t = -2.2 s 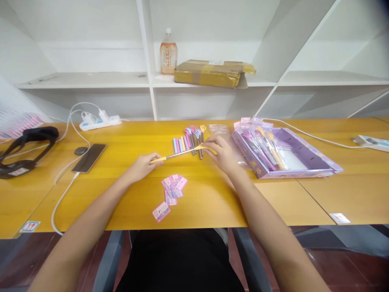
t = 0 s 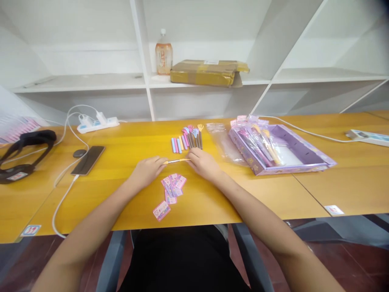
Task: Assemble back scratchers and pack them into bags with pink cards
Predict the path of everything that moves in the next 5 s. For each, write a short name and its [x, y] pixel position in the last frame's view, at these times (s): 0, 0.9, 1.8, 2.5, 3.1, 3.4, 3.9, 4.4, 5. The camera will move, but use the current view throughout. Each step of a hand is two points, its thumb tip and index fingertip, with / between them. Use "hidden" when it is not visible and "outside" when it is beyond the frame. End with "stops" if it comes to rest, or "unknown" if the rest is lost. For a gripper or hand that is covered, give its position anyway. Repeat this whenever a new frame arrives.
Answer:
yellow telescopic back scratcher: [177, 161] [183, 157] [184, 152] [180, 156] [183, 144] [192, 153] [194, 151] [185, 144] [175, 152]
left hand: [166, 166]/[166, 163] [102, 169]/[113, 164] [117, 163]/[120, 157] [167, 159]/[169, 157] [111, 152]/[120, 149] [103, 158]/[107, 154] [105, 160]/[111, 153] [156, 149]/[160, 149] [158, 155]/[158, 156]
right hand: [186, 160]/[187, 162] [258, 149]/[258, 152] [256, 144]/[250, 146] [195, 154]/[192, 154] [258, 142]/[247, 142] [278, 149]/[276, 151] [280, 148]/[276, 149] [213, 142]/[208, 143] [185, 151]/[187, 152]

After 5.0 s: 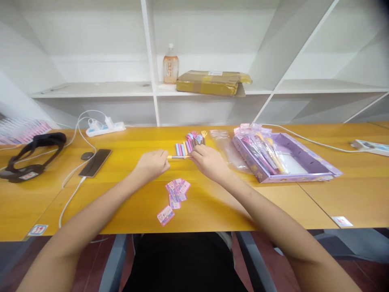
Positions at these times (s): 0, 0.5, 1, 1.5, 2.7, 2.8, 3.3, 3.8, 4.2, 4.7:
yellow telescopic back scratcher: [179, 157] [184, 149] [196, 152] [192, 157] [175, 167] [175, 167] [177, 161] [190, 163] [184, 163] [185, 164]
clear plastic bag: hidden hidden hidden [227, 151] [225, 146] [225, 145] [225, 152] [188, 176] [178, 164] [171, 162]
left hand: [163, 159]/[163, 160] [129, 155]/[126, 157] [114, 158]/[110, 160] [128, 164]/[123, 165] [168, 168]/[165, 174] [167, 168]/[165, 174] [166, 165]/[168, 161] [190, 189]/[190, 180] [184, 172]/[187, 174] [188, 177]/[192, 182]
right hand: [190, 156]/[192, 157] [239, 148]/[235, 150] [274, 152]/[272, 150] [261, 149]/[257, 151] [229, 152]/[235, 149] [229, 152]/[235, 149] [229, 143]/[228, 141] [182, 178]/[174, 170] [195, 160]/[195, 159] [184, 167]/[183, 164]

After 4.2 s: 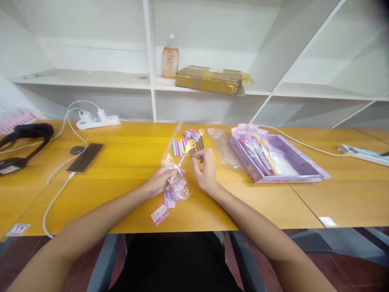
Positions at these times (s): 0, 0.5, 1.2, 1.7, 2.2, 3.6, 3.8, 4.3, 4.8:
yellow telescopic back scratcher: [181, 161] [182, 162] [182, 168] [185, 164] [183, 166] [169, 159] [160, 159] [159, 155] [166, 155]
clear plastic bag: [174, 162] [167, 159] [129, 141] [132, 144] [140, 145] [150, 152] [154, 155] [158, 155] [163, 151]
left hand: [180, 171]/[183, 172] [184, 176]/[188, 181] [155, 147]/[156, 150] [161, 150]/[161, 153] [172, 163]/[170, 161] [169, 159]/[171, 161] [179, 172]/[181, 173] [172, 162]/[173, 167] [180, 173]/[181, 179]
right hand: [192, 159]/[192, 157] [181, 165]/[180, 162] [184, 168]/[183, 172] [186, 165]/[184, 168] [184, 168]/[182, 169] [190, 171]/[185, 167] [178, 182]/[179, 170] [185, 175]/[179, 165] [179, 179]/[181, 176]

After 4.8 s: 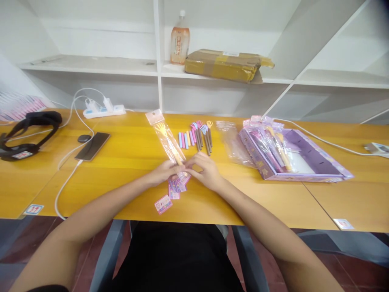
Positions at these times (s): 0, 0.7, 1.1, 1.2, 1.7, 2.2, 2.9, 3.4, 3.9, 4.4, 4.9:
yellow telescopic back scratcher: [171, 146] [174, 154] [178, 187] [183, 196] [177, 218] [176, 219] [177, 220] stops
clear plastic bag: [168, 142] [170, 148] [178, 185] [182, 194] [178, 210] stops
pink card: hidden hidden hidden hidden [189, 178] [196, 160] [184, 161] [180, 170] [186, 159] [183, 167] [188, 158]
left hand: [186, 165]/[186, 171] [185, 171]/[185, 167] [171, 147]/[169, 147] [177, 154]/[175, 153] [182, 162]/[177, 168] [181, 161]/[174, 168] [181, 156]/[185, 166] [179, 157]/[183, 166] [180, 159]/[187, 169] stops
right hand: [184, 171]/[186, 168] [185, 166]/[189, 171] [196, 211]/[193, 214] [204, 218]/[198, 223] [188, 187]/[184, 176] [194, 160]/[192, 155] [187, 162]/[191, 159] [185, 169]/[182, 168] [191, 159]/[191, 157] [186, 167]/[184, 163] [193, 160]/[195, 157]

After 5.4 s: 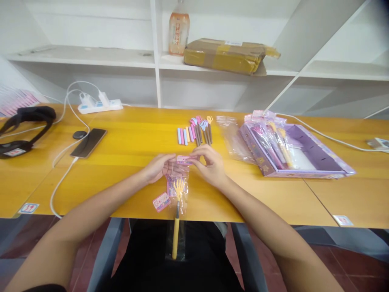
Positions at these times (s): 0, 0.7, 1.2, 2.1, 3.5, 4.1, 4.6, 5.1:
yellow telescopic back scratcher: [177, 218] [179, 215] [178, 216] [178, 218] [181, 208] [186, 162] [250, 112] [275, 125]
clear plastic bag: [177, 210] [179, 208] [178, 209] [178, 212] [182, 208] [183, 157] [249, 107] [275, 119]
pink card: [184, 161] [181, 163] [179, 167] [181, 172] [184, 161] [163, 129] [241, 75] [275, 94]
left hand: [178, 155]/[184, 163] [178, 154]/[184, 163] [177, 153]/[181, 161] [184, 162]/[185, 169] [185, 183]/[191, 163] [170, 144]/[166, 139] [174, 150]/[175, 149] [178, 156]/[178, 154]
right hand: [190, 159]/[190, 157] [185, 162]/[183, 160] [185, 168]/[177, 159] [182, 166]/[182, 170] [190, 158]/[184, 153] [184, 165]/[184, 158] [248, 124]/[250, 111] [269, 131]/[268, 128]

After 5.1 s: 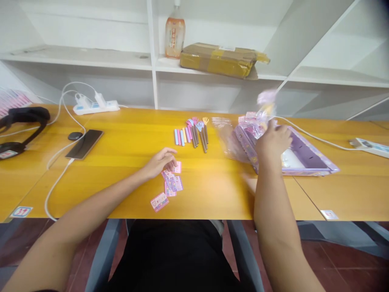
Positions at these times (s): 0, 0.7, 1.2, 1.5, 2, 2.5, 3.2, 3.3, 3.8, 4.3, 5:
yellow telescopic back scratcher: [267, 126] [262, 143] stops
clear plastic bag: [267, 121] [261, 140] stops
pink card: [266, 97] [254, 114] stops
light blue handle sleeve: [176, 137] [176, 137] [176, 137] [165, 142] [162, 143] [175, 149] [178, 151] [177, 148] [180, 154] [184, 159] [183, 158]
metal scratcher rod with blue claw: [202, 136] [202, 136] [201, 138] [204, 138] [225, 130] [224, 145] [217, 150] [217, 151] [218, 150] [214, 155] [206, 150]
left hand: [176, 156]/[176, 155] [175, 159]/[178, 159] [179, 159]/[180, 145] [170, 150]/[167, 140] [156, 146]/[156, 145] [167, 145]/[162, 153] [170, 148]/[164, 157] [169, 147]/[164, 157] [172, 153]/[166, 159] [178, 159]/[170, 166] [179, 160]/[170, 167]
right hand: [262, 132]/[261, 129] [219, 135]/[217, 130] [202, 147]/[204, 149] [204, 147]/[207, 152] [213, 136]/[214, 139] [212, 135]/[202, 141] [209, 139]/[191, 139] [211, 138]/[192, 133] [209, 138]/[191, 132] [201, 146]/[186, 135] [218, 136]/[200, 128]

